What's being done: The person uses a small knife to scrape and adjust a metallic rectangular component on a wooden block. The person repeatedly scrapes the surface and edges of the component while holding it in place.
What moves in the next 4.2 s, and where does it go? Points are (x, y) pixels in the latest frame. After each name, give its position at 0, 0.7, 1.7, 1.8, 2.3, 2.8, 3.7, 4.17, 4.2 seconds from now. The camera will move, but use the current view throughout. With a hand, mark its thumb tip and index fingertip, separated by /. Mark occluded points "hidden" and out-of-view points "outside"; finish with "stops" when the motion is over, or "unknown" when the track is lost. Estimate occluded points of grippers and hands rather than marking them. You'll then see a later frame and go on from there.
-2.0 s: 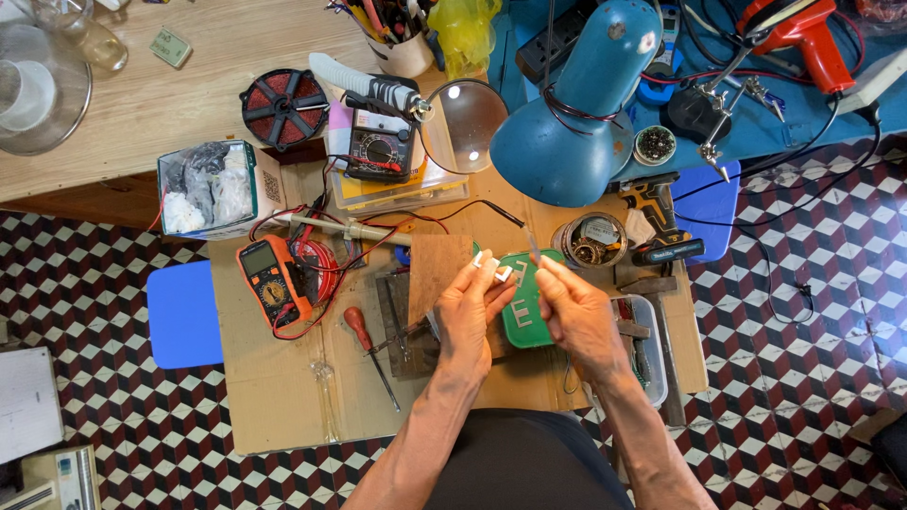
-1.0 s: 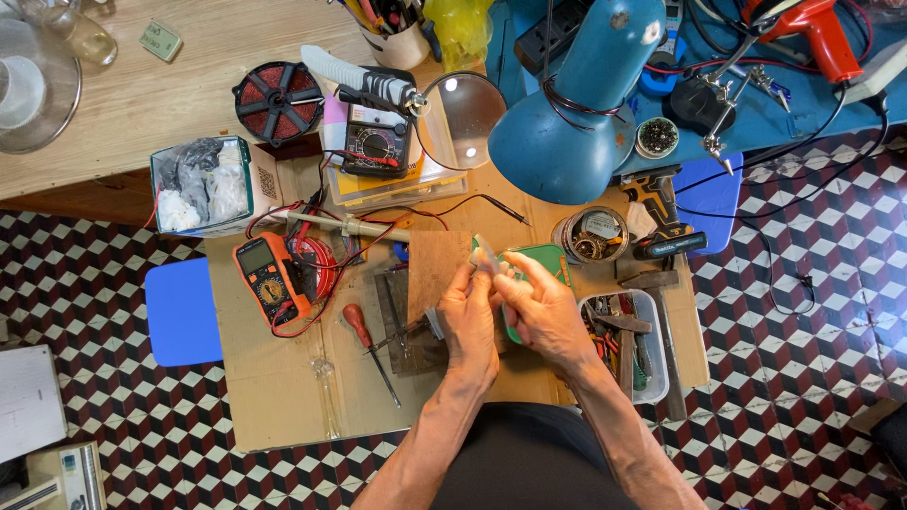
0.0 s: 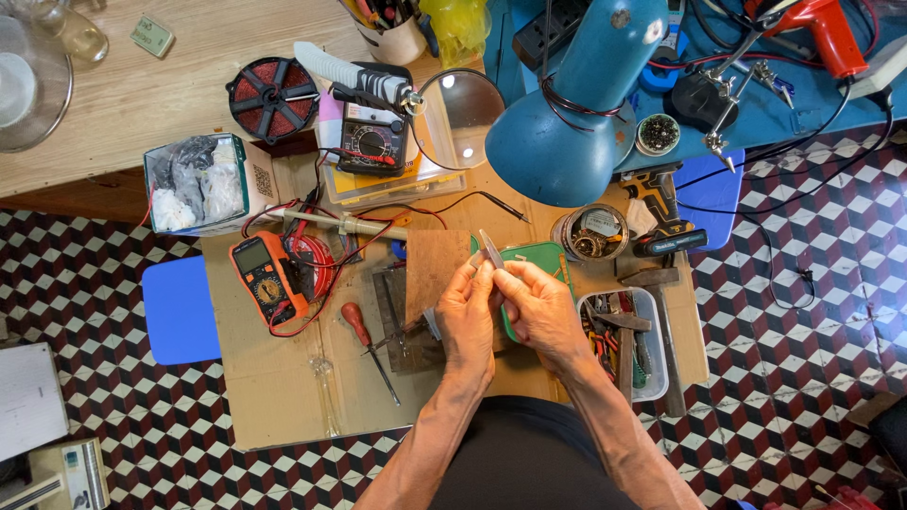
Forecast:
small knife with orange handle: (497, 264) (552, 297) (510, 273) (502, 271) (503, 266) (505, 263) (498, 273) (548, 314) (548, 314)
thin E-shaped metal lamination: (485, 258) (493, 263) (493, 261) (494, 266) (490, 265) (492, 266) (503, 273) stops
left hand: (484, 270)/(487, 250) (487, 262)/(492, 249) (490, 270)/(495, 266) (492, 273)/(494, 268) (493, 278)/(493, 275) (495, 279)/(494, 275) (492, 279)/(492, 273) (496, 278)/(500, 273) (495, 278)/(500, 273)
right hand: (502, 275)/(490, 274) (546, 271)/(539, 242) (523, 289)/(520, 262) (513, 288)/(505, 265) (511, 282)/(499, 275) (511, 279)/(496, 272) (508, 287)/(499, 276) (536, 272)/(517, 269) (536, 272)/(517, 267)

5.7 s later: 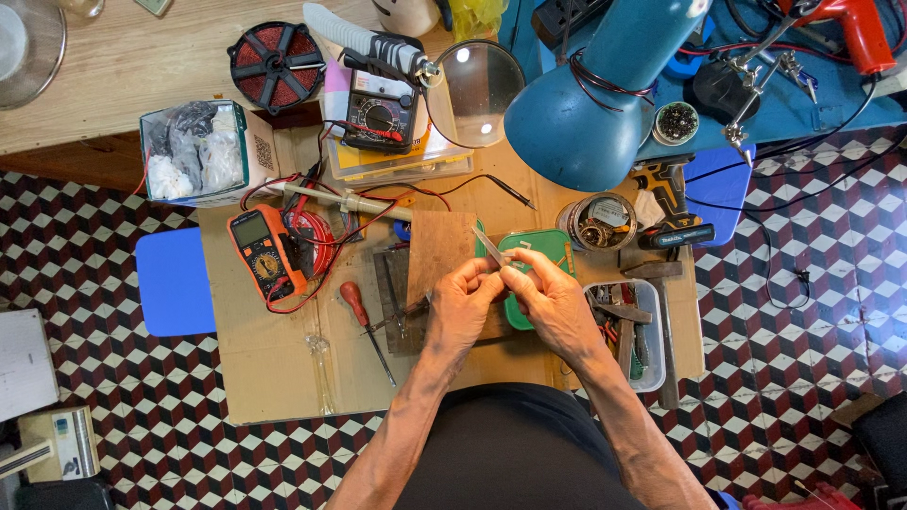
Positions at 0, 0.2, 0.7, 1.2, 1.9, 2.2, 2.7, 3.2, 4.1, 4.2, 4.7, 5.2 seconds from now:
small knife with orange handle: (499, 259) (498, 260) (507, 254) (501, 261) (503, 255) (507, 251) (534, 242) (527, 250) (504, 264) (503, 266) (518, 266) (527, 257)
right hand: (508, 275)/(507, 255) (508, 276)/(505, 255) (516, 266)/(509, 256) (507, 270)/(501, 274) (517, 266)/(503, 260) (515, 264)/(502, 254) (537, 250)/(523, 251) (536, 254)/(519, 251) (516, 271)/(504, 254) (515, 272)/(504, 254) (525, 271)/(518, 251) (534, 269)/(525, 247)

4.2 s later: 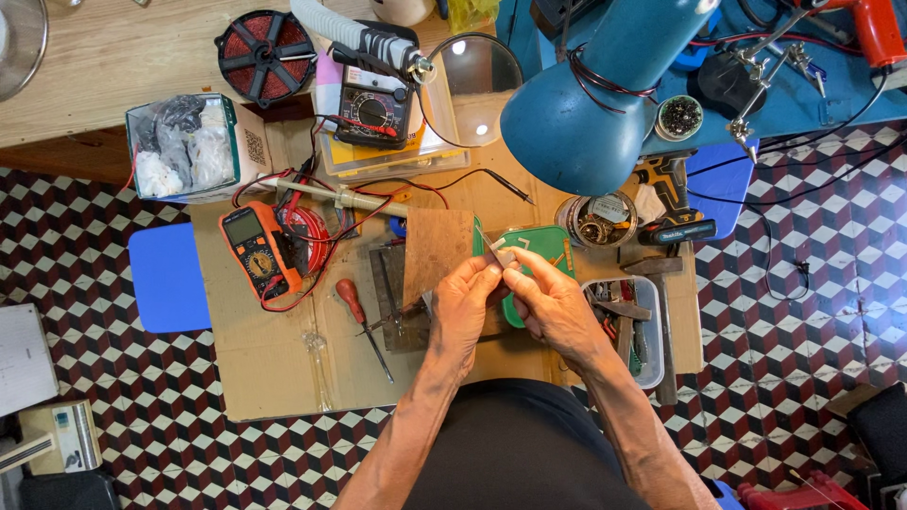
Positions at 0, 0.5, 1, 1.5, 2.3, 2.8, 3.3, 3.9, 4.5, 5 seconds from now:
small knife with orange handle: (500, 266) (515, 266) (525, 257) (503, 255) (499, 260) (499, 257) (499, 260) (550, 281) (547, 293) (552, 299)
thin E-shaped metal lamination: (503, 254) (502, 254) (509, 270) (509, 270) (506, 266) (506, 270) (508, 267) (516, 269) (516, 271) (506, 257)
right hand: (513, 274)/(501, 253) (523, 272)/(516, 250) (532, 270)/(523, 247) (517, 269)/(500, 264) (508, 271)/(494, 272) (509, 270)/(500, 260) (507, 272)/(499, 270) (554, 252)/(529, 243) (550, 262)/(521, 251) (556, 270)/(532, 252)

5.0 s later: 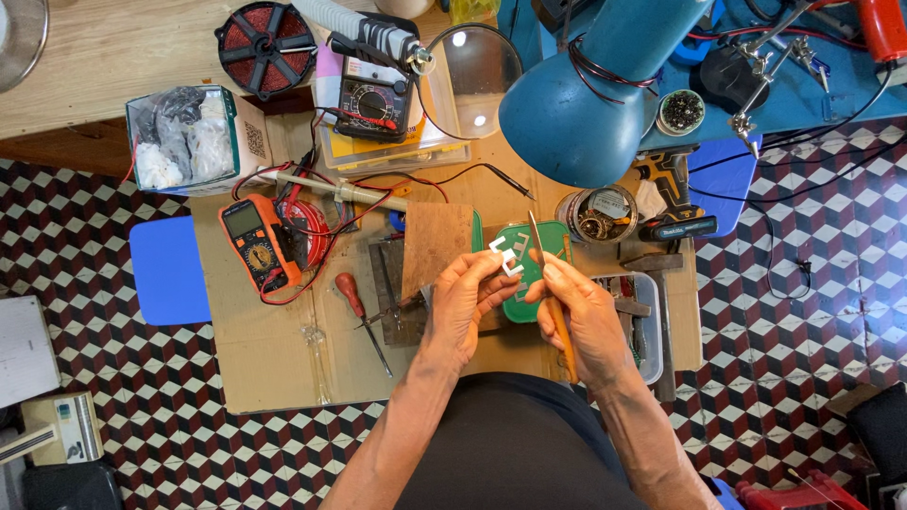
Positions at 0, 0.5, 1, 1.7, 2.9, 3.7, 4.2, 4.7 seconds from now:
small knife with orange handle: (553, 297) (526, 290) (546, 298) (509, 274) (609, 297) stops
thin E-shaped metal lamination: (506, 255) (501, 256) (503, 261) (505, 271) (522, 301) (489, 347) (476, 347) (508, 339)
small transformer with grey metal core: (427, 295) (427, 295) (427, 295) (427, 295) (427, 295) (427, 295) (427, 295) (445, 303)
left hand: (493, 257)/(498, 257) (484, 254)/(495, 250) (488, 254)/(499, 259) (495, 262)/(503, 263) (504, 300)/(514, 297) (475, 363)/(479, 338) (474, 388)/(461, 346) (452, 322)/(443, 278)
right hand: (556, 268)/(533, 250) (529, 280)/(509, 261) (549, 269)/(524, 261) (525, 282)/(509, 265) (540, 317)/(537, 304) (504, 352)/(504, 340) (487, 356)/(484, 352) (510, 336)/(509, 335)

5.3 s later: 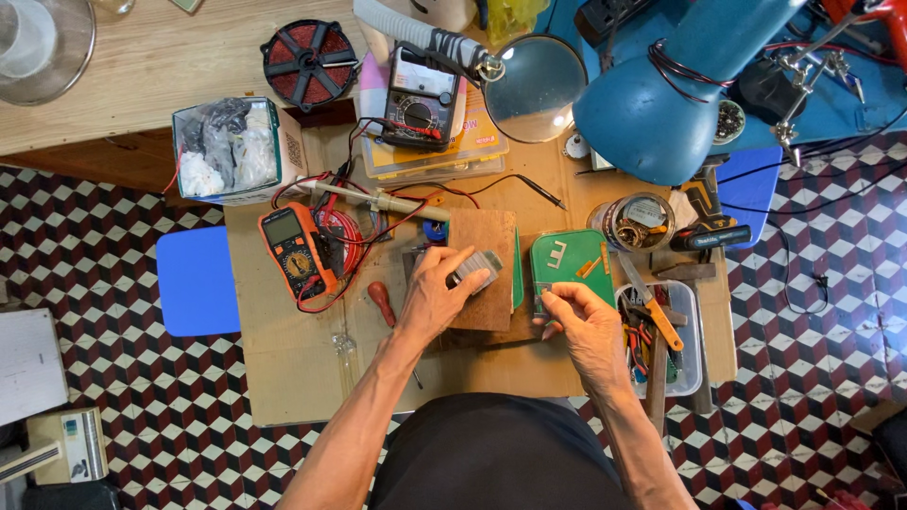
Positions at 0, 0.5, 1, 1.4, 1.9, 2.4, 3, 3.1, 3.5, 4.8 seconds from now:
thin E-shaped metal lamination: (541, 303) (524, 275) (500, 261) (512, 265) (500, 255) stops
right hand: (549, 296)/(541, 295) (528, 281)/(525, 284) (504, 260)/(503, 265) (513, 264)/(513, 265) (505, 258)/(506, 260) (501, 259)/(502, 259) stops

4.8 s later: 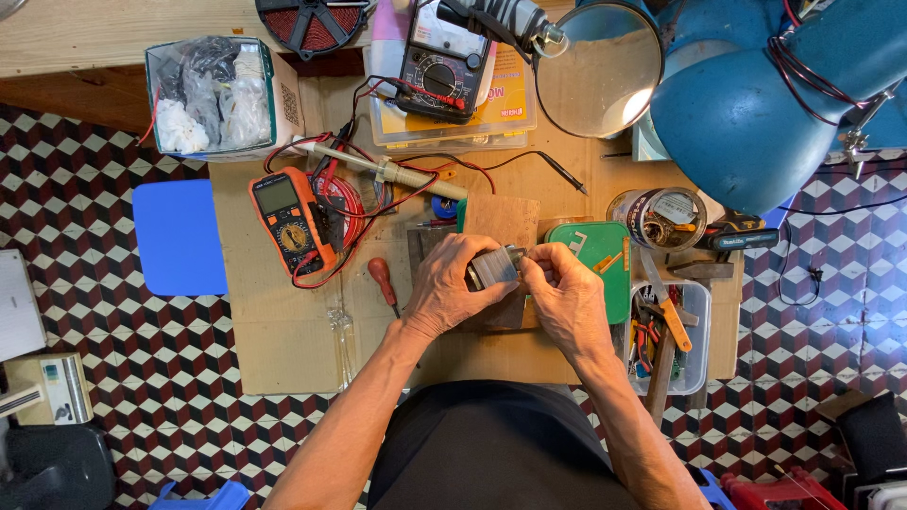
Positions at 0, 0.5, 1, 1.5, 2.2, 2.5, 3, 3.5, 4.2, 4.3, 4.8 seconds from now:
small knife with orange handle: (665, 299) (665, 299) (665, 299) (665, 299) (665, 299) (665, 299) (665, 299) (660, 282) (522, 269) (521, 270) (513, 266)
thin E-shaped metal lamination: (519, 255) (519, 256) (544, 273) (546, 275) (536, 280) (521, 296) (503, 299) stops
right hand: (525, 263)/(527, 263) (525, 264)/(528, 264) (547, 283)/(548, 283) (551, 285)/(550, 287) (541, 289)/(540, 290) (529, 296)/(525, 300) (624, 295)/(626, 291) (649, 295)/(649, 291) (533, 297)/(526, 266) (531, 296)/(525, 265) (519, 298)/(520, 260)

